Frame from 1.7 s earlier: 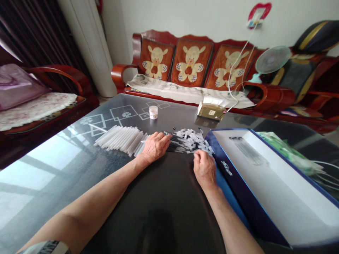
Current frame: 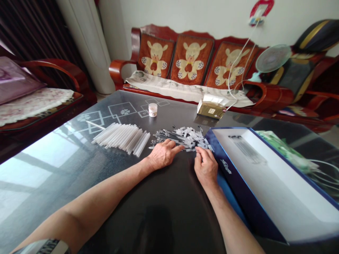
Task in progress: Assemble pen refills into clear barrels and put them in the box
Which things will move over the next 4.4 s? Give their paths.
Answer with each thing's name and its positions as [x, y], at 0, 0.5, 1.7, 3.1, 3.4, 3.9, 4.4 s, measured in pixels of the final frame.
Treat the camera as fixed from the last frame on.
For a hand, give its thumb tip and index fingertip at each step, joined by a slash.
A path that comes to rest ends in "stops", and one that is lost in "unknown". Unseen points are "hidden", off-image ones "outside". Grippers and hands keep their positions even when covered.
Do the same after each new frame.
clear pen barrel: [165, 148] [165, 148] [169, 151] [169, 151] [169, 151] [175, 147] [174, 144]
left hand: [175, 151]/[183, 147] [176, 152]/[181, 148] [181, 157]/[180, 155] [181, 158]/[180, 158] [181, 158]/[180, 158] [183, 156]/[183, 152] [178, 139]/[177, 144]
right hand: [199, 154]/[194, 148] [204, 159]/[202, 157] [185, 156]/[183, 153] [185, 155]/[183, 156] [185, 155]/[182, 157] [190, 152]/[186, 153] [184, 155]/[181, 162]

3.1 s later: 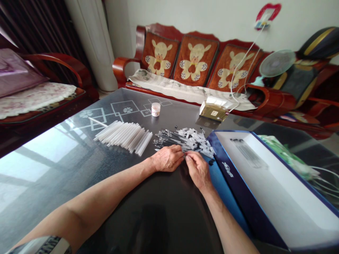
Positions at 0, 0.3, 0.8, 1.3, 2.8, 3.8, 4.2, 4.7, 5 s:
clear pen barrel: [172, 151] [172, 152] [177, 148] [177, 145] [171, 146] [174, 149] [176, 153] [179, 154] [180, 154]
translucent pen cap: hidden hidden hidden hidden [198, 154] [192, 152] [188, 155] stops
left hand: [183, 159]/[182, 159] [183, 159]/[182, 159] [185, 157]/[185, 153] [181, 140]/[179, 145] [181, 151]/[183, 147] [182, 156]/[187, 151] [182, 157]/[180, 158] [183, 157]/[178, 160] [183, 158]/[177, 159]
right hand: [188, 156]/[185, 157] [187, 156]/[184, 158] [193, 153]/[189, 154] [187, 156]/[183, 163] [203, 163]/[195, 154] [193, 153]/[194, 150] [189, 156]/[188, 152] [188, 156]/[187, 154] [188, 156]/[186, 154]

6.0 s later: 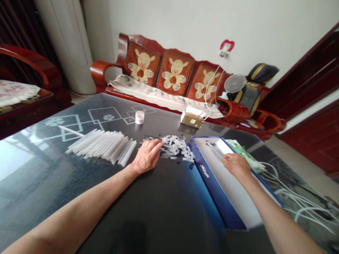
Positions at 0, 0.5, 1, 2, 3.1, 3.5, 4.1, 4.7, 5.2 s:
clear pen barrel: hidden hidden [128, 153] [128, 153] [153, 145] [154, 143] [152, 145] [152, 144] [156, 152]
black pen refill: hidden hidden hidden [161, 158] [161, 165] [169, 152] [173, 149] [173, 149] [170, 153]
left hand: [158, 152]/[165, 143] [159, 154]/[163, 150] [158, 154]/[161, 150] [129, 147]/[133, 140] [155, 149]/[160, 143] [157, 147]/[159, 142] [153, 148]/[157, 144] [152, 148]/[156, 145] [162, 157]/[167, 152]
right hand: [225, 157]/[223, 160] [218, 151]/[220, 152] [174, 161]/[172, 162] [176, 161]/[173, 163] [168, 164]/[166, 164] [182, 157]/[180, 156] [189, 157]/[186, 154] [190, 157]/[187, 154] [176, 157]/[177, 153]

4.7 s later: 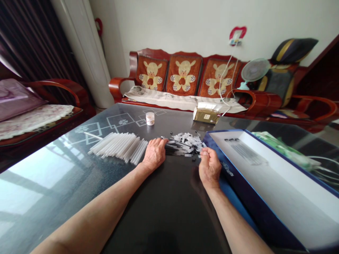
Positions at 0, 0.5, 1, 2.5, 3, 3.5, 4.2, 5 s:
clear pen barrel: [162, 141] [167, 149] [175, 149] [173, 148] [176, 144] stops
left hand: [163, 146]/[168, 142] [174, 154]/[179, 149] [178, 153]/[187, 145] [182, 152]/[179, 153] [182, 151]/[180, 152] [182, 151]/[181, 150] [181, 152]/[180, 152] [182, 154]/[180, 153]
right hand: [206, 152]/[202, 150] [190, 153]/[190, 149] [197, 150]/[193, 146] [188, 148]/[188, 147] [187, 148]/[187, 146] [185, 150]/[184, 147] [185, 147]/[183, 151] [185, 147]/[184, 153]

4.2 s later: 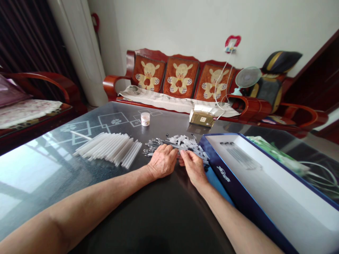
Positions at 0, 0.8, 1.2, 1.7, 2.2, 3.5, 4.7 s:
clear pen barrel: [172, 145] [172, 147] [171, 145] [175, 140] [167, 146] [172, 149] [174, 152]
left hand: [176, 156]/[176, 155] [177, 157]/[176, 156] [179, 157]/[177, 158] [176, 144]/[177, 148] [168, 142]/[169, 137] [176, 154]/[178, 151] [175, 155]/[172, 160]
right hand: [181, 150]/[179, 155] [181, 151]/[180, 156] [181, 150]/[179, 157] [191, 148]/[185, 152] [175, 156]/[171, 162] [186, 151]/[187, 147] [181, 152]/[181, 150]

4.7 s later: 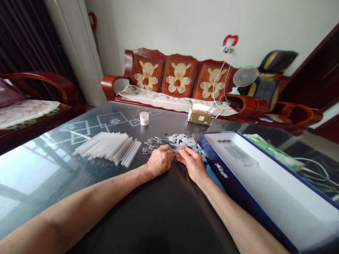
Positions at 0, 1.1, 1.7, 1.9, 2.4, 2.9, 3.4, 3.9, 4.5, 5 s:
clear pen barrel: [173, 150] [208, 132] hidden hidden hidden hidden hidden hidden hidden hidden
clear pen barrel: hidden hidden [133, 154] [133, 154] [133, 154] [143, 144] [154, 135] [155, 135] [148, 138] [147, 140]
black pen refill: hidden hidden hidden hidden hidden hidden [154, 156] [155, 156] [168, 141] [167, 140]
left hand: [174, 153]/[171, 158] [174, 151]/[178, 139] [170, 152]/[170, 154] [151, 146]/[151, 147] [134, 149]/[135, 149] unknown
right hand: [180, 150]/[180, 148] [224, 139]/[220, 137] [223, 146]/[225, 146] [193, 148]/[190, 148] [166, 156]/[164, 157] [165, 155]/[163, 156] [164, 156]/[163, 157] [164, 156]/[162, 157] [179, 146]/[173, 141] [178, 147]/[172, 142]

